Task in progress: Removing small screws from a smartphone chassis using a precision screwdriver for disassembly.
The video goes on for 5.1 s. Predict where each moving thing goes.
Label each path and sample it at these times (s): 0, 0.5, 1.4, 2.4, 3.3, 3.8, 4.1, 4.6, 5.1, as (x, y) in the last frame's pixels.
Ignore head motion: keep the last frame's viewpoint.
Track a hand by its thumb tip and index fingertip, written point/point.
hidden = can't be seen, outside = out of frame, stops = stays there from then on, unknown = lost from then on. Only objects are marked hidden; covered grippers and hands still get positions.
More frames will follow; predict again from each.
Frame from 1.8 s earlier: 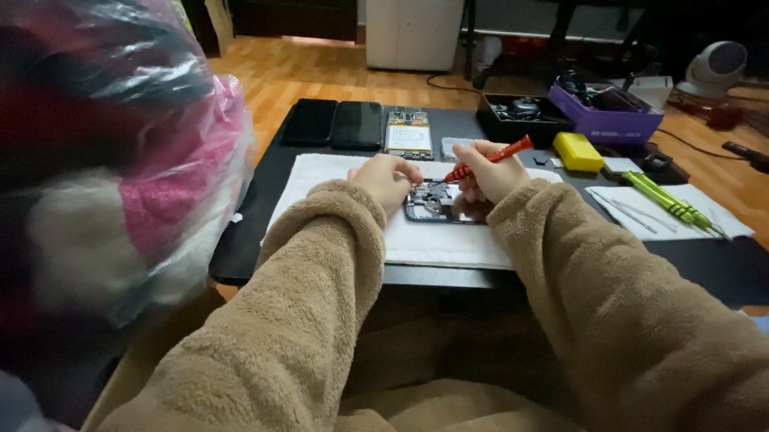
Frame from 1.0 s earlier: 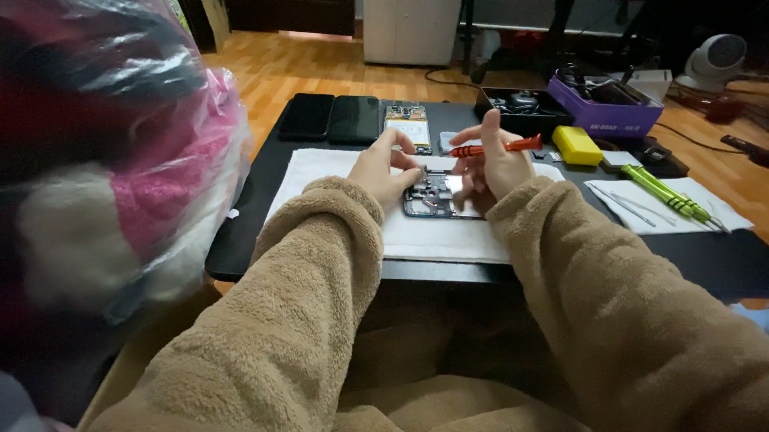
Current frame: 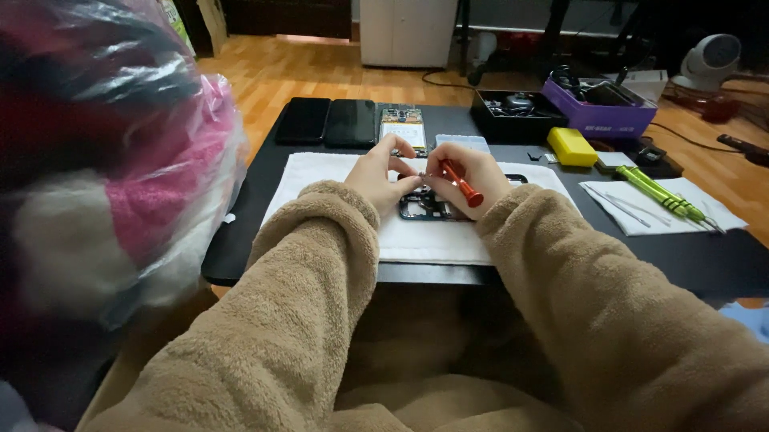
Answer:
red precision screwdriver: (460, 182) (461, 182) (558, 137) (558, 128) (554, 125) (555, 122) (572, 119) (580, 115) (564, 123)
small black phone component: (423, 175) (424, 175) (535, 157) (517, 156) (516, 158) (522, 157) stops
left hand: (419, 184)/(412, 159) (419, 185)/(416, 162) (412, 172)/(417, 173) stops
right hand: (431, 185)/(429, 169) (430, 181)/(427, 162) (539, 156)/(540, 144) (522, 126)/(521, 147) (512, 124)/(513, 145) (514, 120)/(514, 141) (537, 113)/(532, 135) (541, 108)/(538, 132) (522, 115)/(515, 145)

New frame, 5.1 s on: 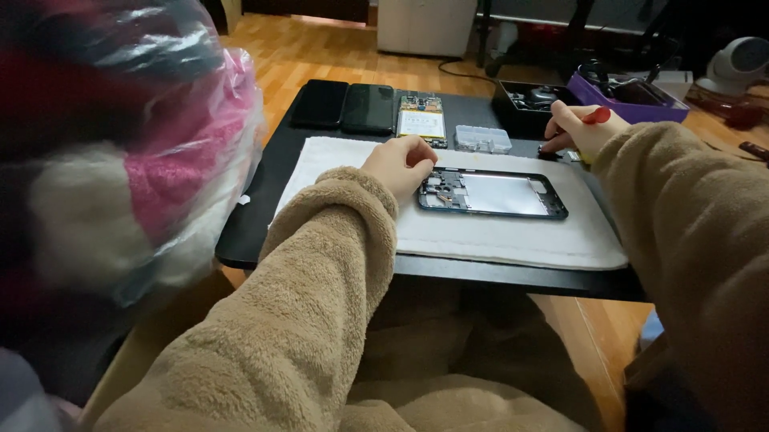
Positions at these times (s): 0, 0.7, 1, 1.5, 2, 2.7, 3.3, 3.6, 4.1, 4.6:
red precision screwdriver: (592, 118) (588, 118) (586, 92) (499, 140) (482, 135) (489, 134) (485, 136) stops
left hand: (430, 166)/(437, 159) (428, 166)/(436, 161) (414, 163)/(435, 163) (419, 168)/(432, 162) (413, 166)/(433, 176) (396, 172)/(418, 188) stops
right hand: (548, 108)/(538, 139) (552, 104)/(542, 136) (558, 64)/(539, 86) (448, 136)/(457, 152) (448, 137)/(457, 157) (455, 137)/(462, 151) (449, 139)/(457, 155) stops

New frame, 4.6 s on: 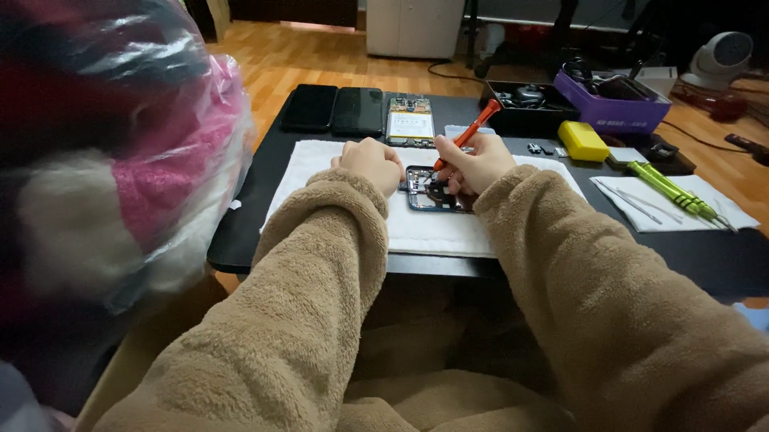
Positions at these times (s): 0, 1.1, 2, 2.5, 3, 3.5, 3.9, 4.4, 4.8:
small black and silver phone component: hidden hidden hidden hidden (398, 187) (399, 185) (399, 184) (399, 185) (394, 168)
left hand: (386, 173)/(407, 186) (386, 172)/(407, 185) (387, 170)/(407, 186) (387, 170)/(407, 184) (395, 172)/(406, 180) (395, 198)/(392, 184) (392, 195)/(390, 181) (398, 196)/(394, 185) (393, 174)/(392, 168)
right hand: (436, 138)/(442, 152) (448, 132)/(442, 152) (448, 132)/(442, 150) (443, 134)/(438, 149) (440, 138)/(436, 154) (441, 142)/(439, 157) (443, 139)/(439, 154) (443, 137)/(439, 155) (449, 128)/(445, 148)

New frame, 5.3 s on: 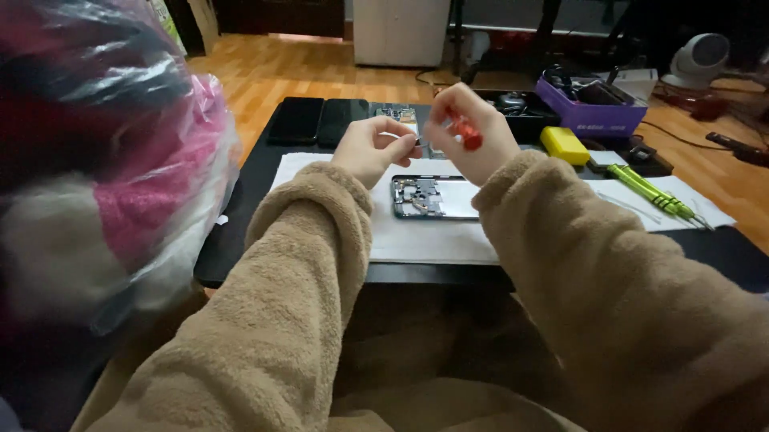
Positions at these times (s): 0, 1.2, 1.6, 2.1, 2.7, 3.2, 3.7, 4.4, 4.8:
red precision screwdriver: (465, 131) (541, 132) (525, 141) (525, 146) (508, 152) (508, 152) (514, 150) (509, 154) (527, 108)
small black and silver phone component: (419, 142) (516, 143) (505, 149) (499, 152) (490, 155) (493, 156) (497, 153) (496, 158) (506, 151)
left hand: (416, 141)/(417, 135) (416, 144)/(417, 151) stops
right hand: (430, 124)/(432, 113) (524, 142)/(516, 132) (520, 147)/(510, 140) (524, 157)/(509, 144) (504, 164)/(492, 150) (501, 165)/(494, 154) (511, 163)/(501, 148) (509, 164)/(501, 153) (498, 118)/(496, 114)

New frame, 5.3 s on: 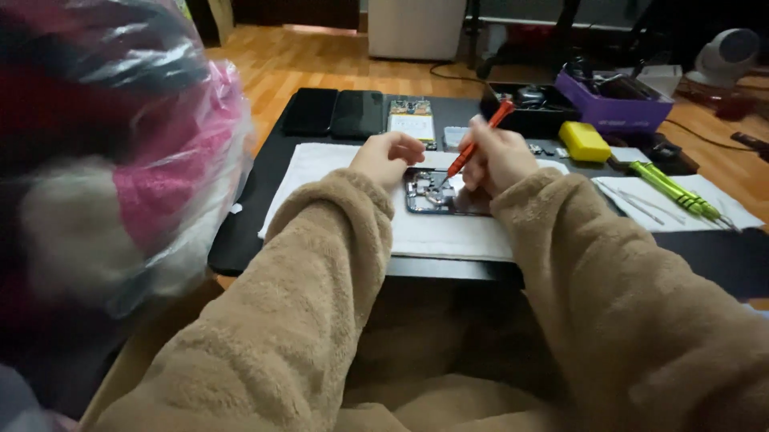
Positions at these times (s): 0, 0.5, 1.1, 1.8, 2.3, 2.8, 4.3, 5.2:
red precision screwdriver: (478, 138) (475, 141) (475, 144) (429, 128) (445, 130) (445, 128) (447, 128) (451, 133)
left hand: (398, 165)/(425, 151) (393, 166)/(422, 182) (399, 170)/(426, 185) (402, 181)/(425, 192) (399, 181)/(423, 191) (399, 181)/(424, 190) (429, 181)/(434, 180) (424, 182)/(430, 180)
right hand: (475, 118)/(460, 146) (466, 129)/(459, 146) (464, 129)/(459, 149) (403, 139)/(429, 146) (430, 158)/(427, 158) (417, 139)/(428, 154) (419, 145)/(443, 157) (419, 136)/(433, 166)

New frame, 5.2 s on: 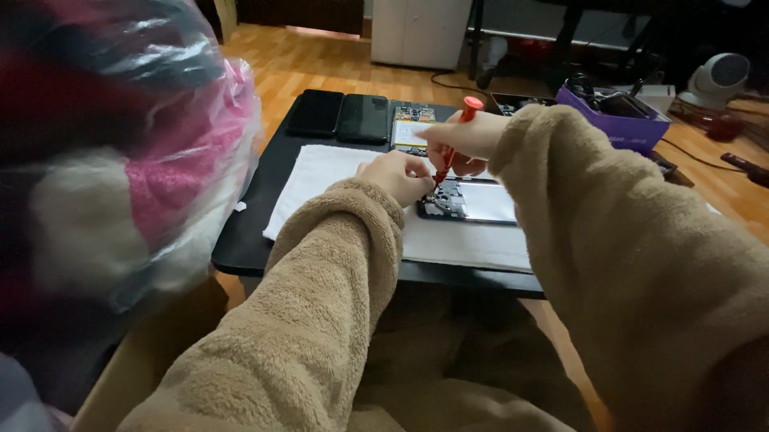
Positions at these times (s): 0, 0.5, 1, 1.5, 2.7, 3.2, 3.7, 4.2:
red precision screwdriver: (455, 140) (458, 139) (461, 141) (460, 136) (454, 160) (441, 167) (440, 171) (439, 180)
left hand: (427, 187)/(433, 185) (435, 183)/(435, 186) (428, 187)/(434, 186) (426, 189)/(435, 189) (437, 197)/(434, 186) (439, 180)/(427, 169) (437, 183)/(428, 174) (433, 187)/(426, 176)
right hand: (424, 142)/(437, 171) (437, 155)/(448, 168) (447, 183)/(435, 169) (434, 150)/(438, 173) (443, 199)/(454, 193) (434, 198)/(447, 197) (438, 197)/(441, 196) (443, 197)/(436, 196)

